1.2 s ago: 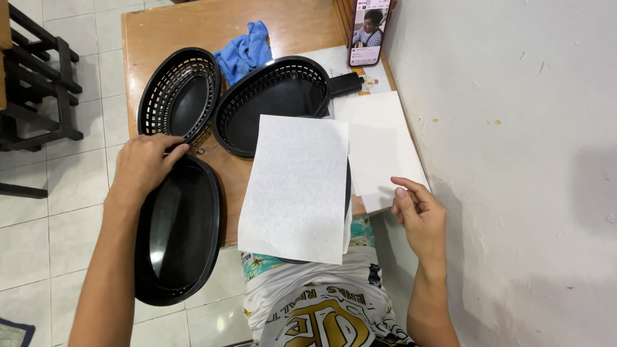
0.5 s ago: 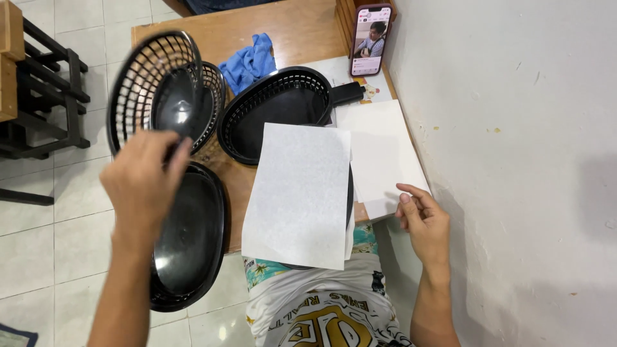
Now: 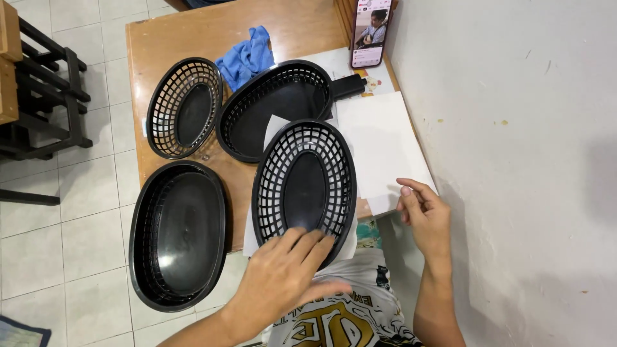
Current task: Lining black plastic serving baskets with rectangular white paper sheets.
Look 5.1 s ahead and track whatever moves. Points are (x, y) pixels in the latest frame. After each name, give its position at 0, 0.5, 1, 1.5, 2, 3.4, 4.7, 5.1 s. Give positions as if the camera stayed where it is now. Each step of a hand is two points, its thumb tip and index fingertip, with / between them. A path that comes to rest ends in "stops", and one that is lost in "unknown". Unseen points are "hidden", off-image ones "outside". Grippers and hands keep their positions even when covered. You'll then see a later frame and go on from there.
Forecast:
white paper sheet: (385, 149) (385, 149) (385, 149) (385, 149) (385, 149) (381, 148) (277, 173) (292, 179)
left hand: (354, 289)/(327, 241) (322, 218)/(315, 179) (322, 206)/(325, 182) (335, 288)/(331, 295) (269, 307)/(286, 319) (280, 282)/(277, 293) (263, 234)/(266, 222) (265, 242)/(270, 233)
right hand: (405, 190)/(397, 182) (391, 169)/(386, 167) (366, 197)/(370, 176) (384, 196)/(379, 170) (380, 201)/(378, 190) (381, 204)/(382, 200) (311, 217)/(309, 198) (340, 128)/(344, 136)

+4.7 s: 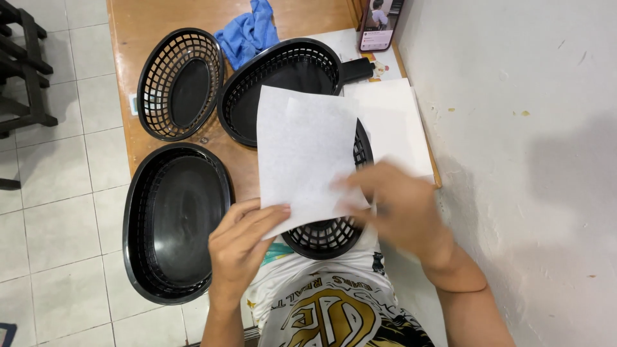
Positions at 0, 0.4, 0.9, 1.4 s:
white paper sheet: (308, 159) (315, 166) (322, 178) (321, 174)
left hand: (283, 224)/(287, 212) (283, 232)/(291, 223) (286, 239)/(295, 230) (270, 271)/(258, 213)
right hand: (338, 206)/(337, 186) (360, 113)/(362, 121) (364, 114)/(379, 131) (365, 113)/(383, 130)

